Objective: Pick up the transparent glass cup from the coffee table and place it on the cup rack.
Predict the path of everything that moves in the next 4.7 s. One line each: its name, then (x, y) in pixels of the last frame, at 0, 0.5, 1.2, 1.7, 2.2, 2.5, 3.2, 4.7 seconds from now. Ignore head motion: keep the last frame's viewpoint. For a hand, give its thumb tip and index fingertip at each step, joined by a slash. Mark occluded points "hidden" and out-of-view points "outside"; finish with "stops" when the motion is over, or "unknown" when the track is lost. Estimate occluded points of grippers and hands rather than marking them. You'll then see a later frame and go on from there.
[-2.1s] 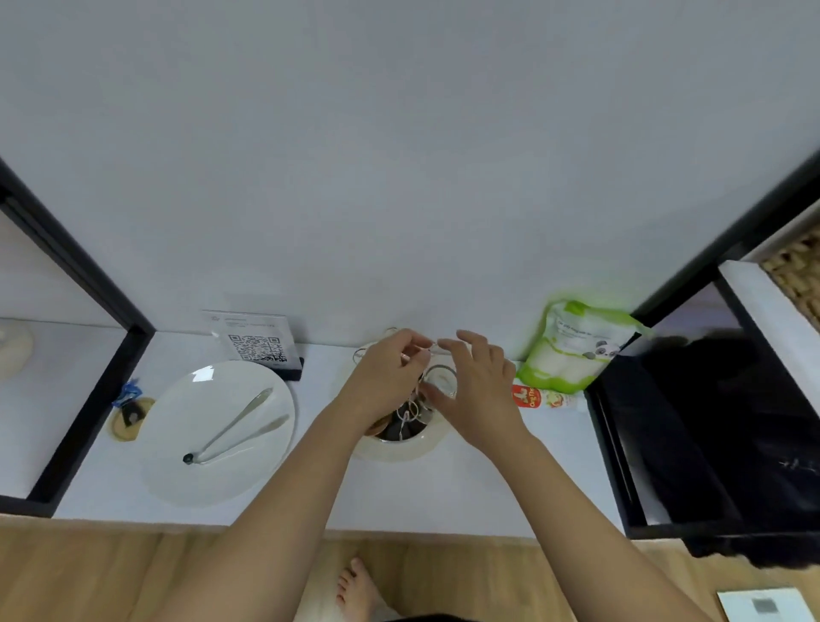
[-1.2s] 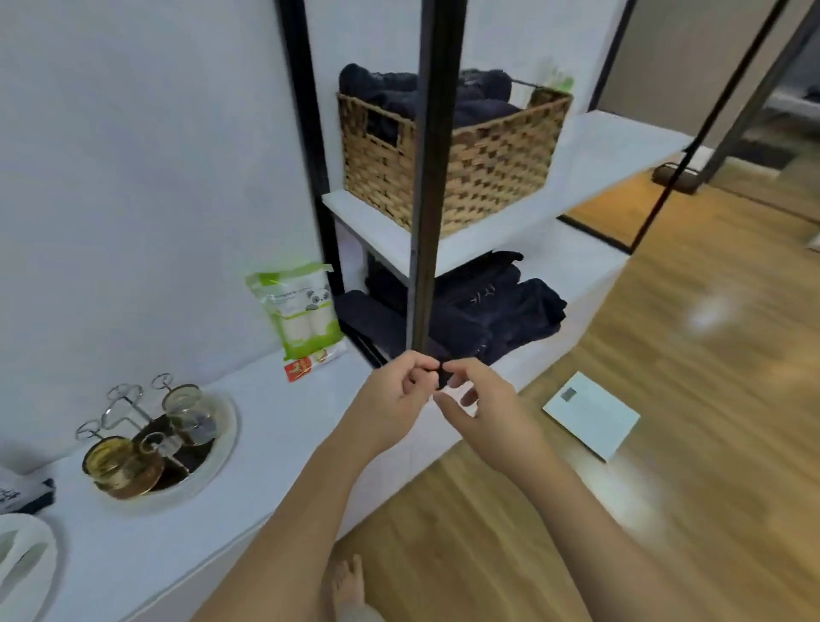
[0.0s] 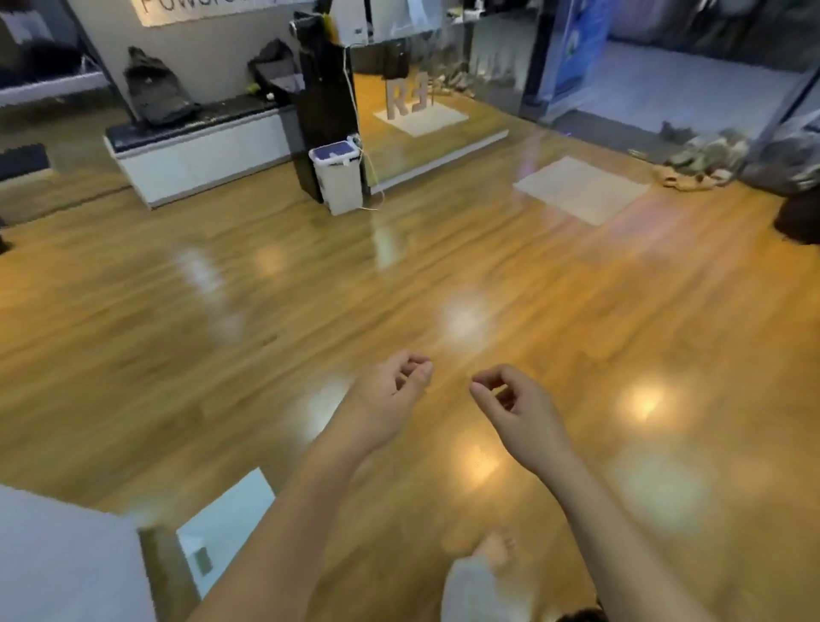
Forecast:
left hand: (432, 363)/(437, 366) (669, 215)/(644, 237) outside outside outside outside outside outside
right hand: (472, 386)/(472, 387) (692, 237)/(712, 261) outside outside outside outside outside outside

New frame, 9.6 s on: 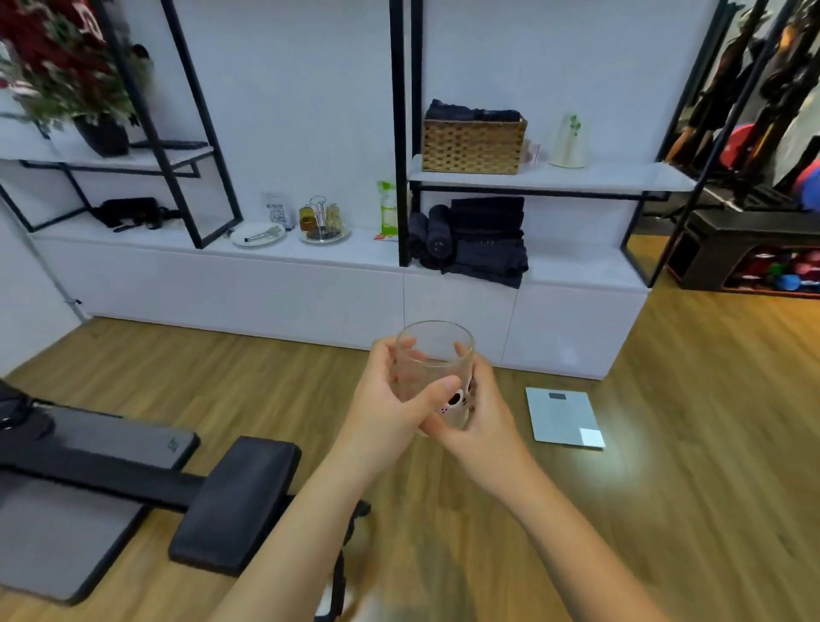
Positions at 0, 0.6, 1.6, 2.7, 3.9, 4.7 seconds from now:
clear glass cup with panda print: (433, 375) (426, 271) (349, 190) (302, 153) (300, 156) (302, 182)
left hand: (452, 383)/(419, 344) (440, 268)/(415, 256) (355, 183)/(338, 181) (305, 148)/(297, 152) (292, 151)/(289, 151) (301, 187)/(303, 181)
right hand: (412, 407)/(447, 344) (414, 293)/(437, 255) (345, 202)/(352, 185) (297, 161)/(308, 145) (298, 161)/(304, 149) (297, 183)/(306, 176)

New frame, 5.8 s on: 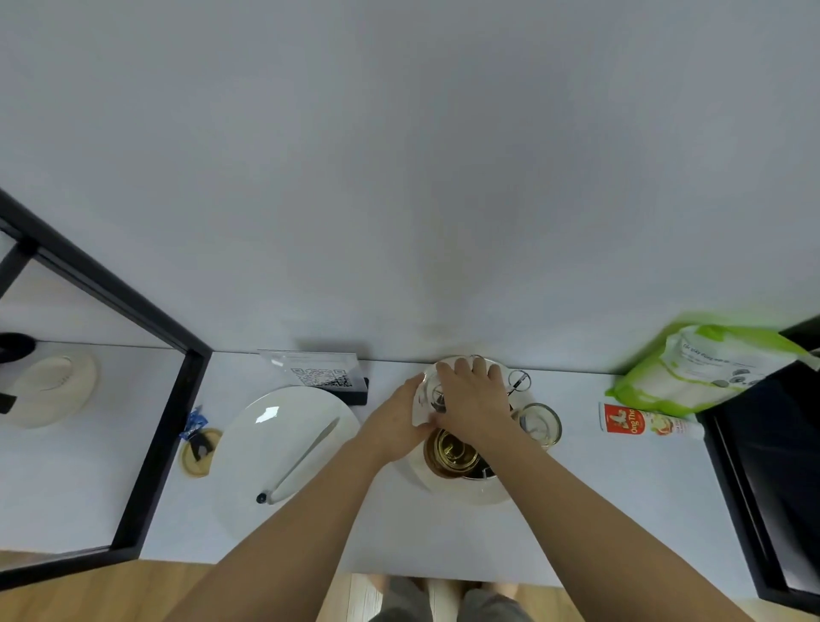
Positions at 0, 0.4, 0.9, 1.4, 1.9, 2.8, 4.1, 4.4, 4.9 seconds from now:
clear glass cup with panda print: (433, 398) (434, 399) (440, 391) (452, 390) (453, 398) (453, 398) (463, 357) (489, 337) (489, 356)
left hand: (440, 421)/(422, 373) (444, 420)/(424, 375) (437, 408)/(420, 354) (455, 403)/(446, 357) (458, 415)/(452, 379) (453, 414)/(455, 390) (472, 384)/(454, 321) (498, 365)/(482, 298) (492, 383)/(481, 324)
right hand: (428, 413)/(442, 365) (431, 410)/(441, 358) (443, 409)/(459, 351) (458, 409)/(478, 352) (485, 432)/(516, 381) (468, 432)/(499, 383) (490, 354)/(478, 341) (517, 338)/(504, 324) (506, 357)/(502, 346)

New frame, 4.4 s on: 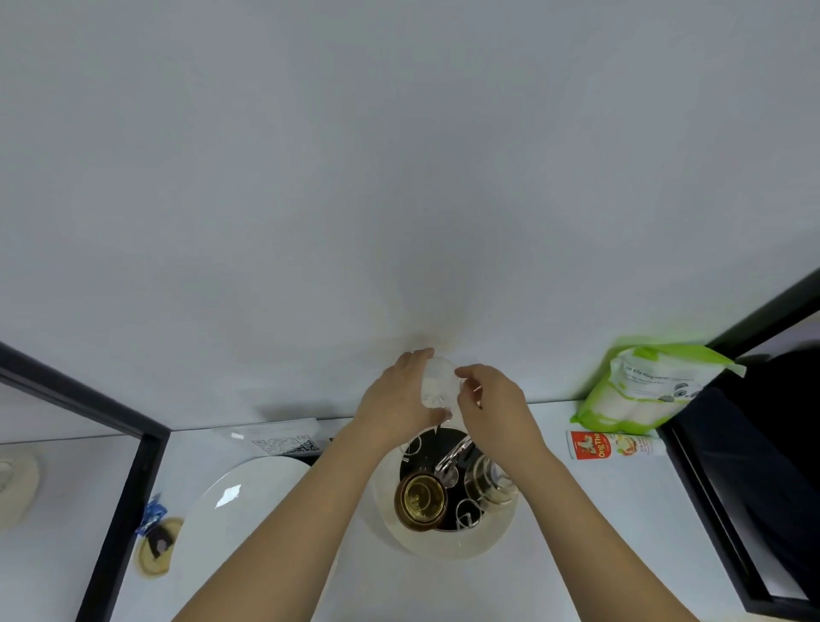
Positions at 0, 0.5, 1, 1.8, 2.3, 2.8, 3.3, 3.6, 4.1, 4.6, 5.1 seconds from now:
clear glass cup with panda print: (441, 386) (447, 405) (437, 409) (426, 419) (431, 410) stops
left hand: (453, 413)/(431, 348) (454, 429)/(437, 371) (449, 427)/(421, 377) (425, 447)/(406, 404) (424, 511)/(411, 466) (434, 537)/(413, 469) (427, 531)/(411, 477) (423, 526)/(408, 476) stops
right hand: (466, 384)/(453, 371) (463, 402)/(459, 390) (444, 415)/(445, 404) (436, 448)/(438, 412) (432, 519)/(440, 486) (435, 520)/(441, 478) (435, 512)/(433, 474) (433, 510)/(433, 467) stops

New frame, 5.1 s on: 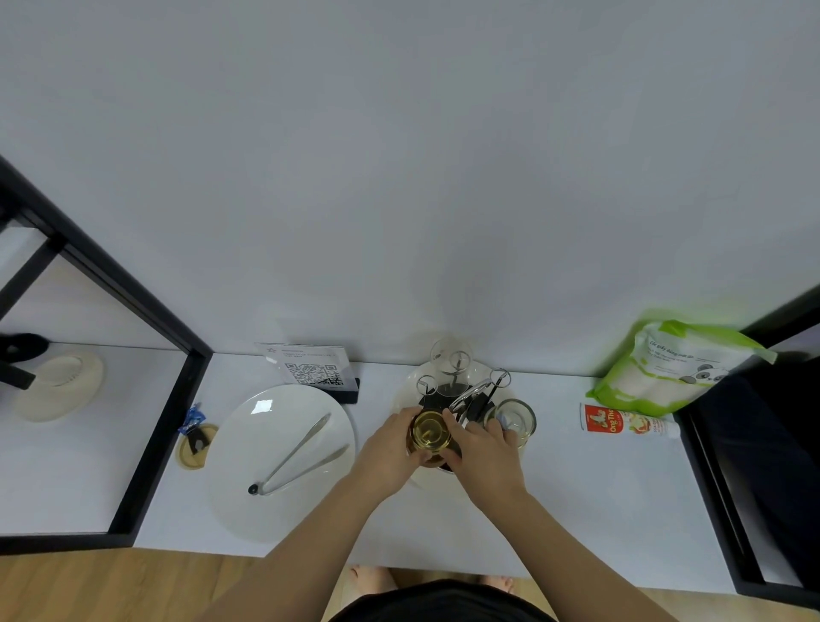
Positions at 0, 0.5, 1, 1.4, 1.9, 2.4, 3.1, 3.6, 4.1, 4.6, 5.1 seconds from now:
left hand: (431, 454)/(422, 409) (430, 456)/(421, 411) (472, 397)/(457, 351) (514, 428)/(512, 393) (500, 425)/(494, 401) (496, 423)/(488, 406) (500, 430)/(489, 407) (510, 442)/(496, 405) (445, 361)/(435, 341) (453, 377)/(450, 358) (455, 376)/(453, 354)
right hand: (443, 442)/(450, 406) (442, 444)/(449, 407) (475, 443)/(486, 418) (514, 443)/(548, 404) (507, 435)/(533, 405) (506, 437)/(525, 408) (508, 439)/(528, 410) (505, 444)/(535, 405) (513, 356)/(517, 342) (470, 361)/(478, 350) (472, 364)/(478, 362)

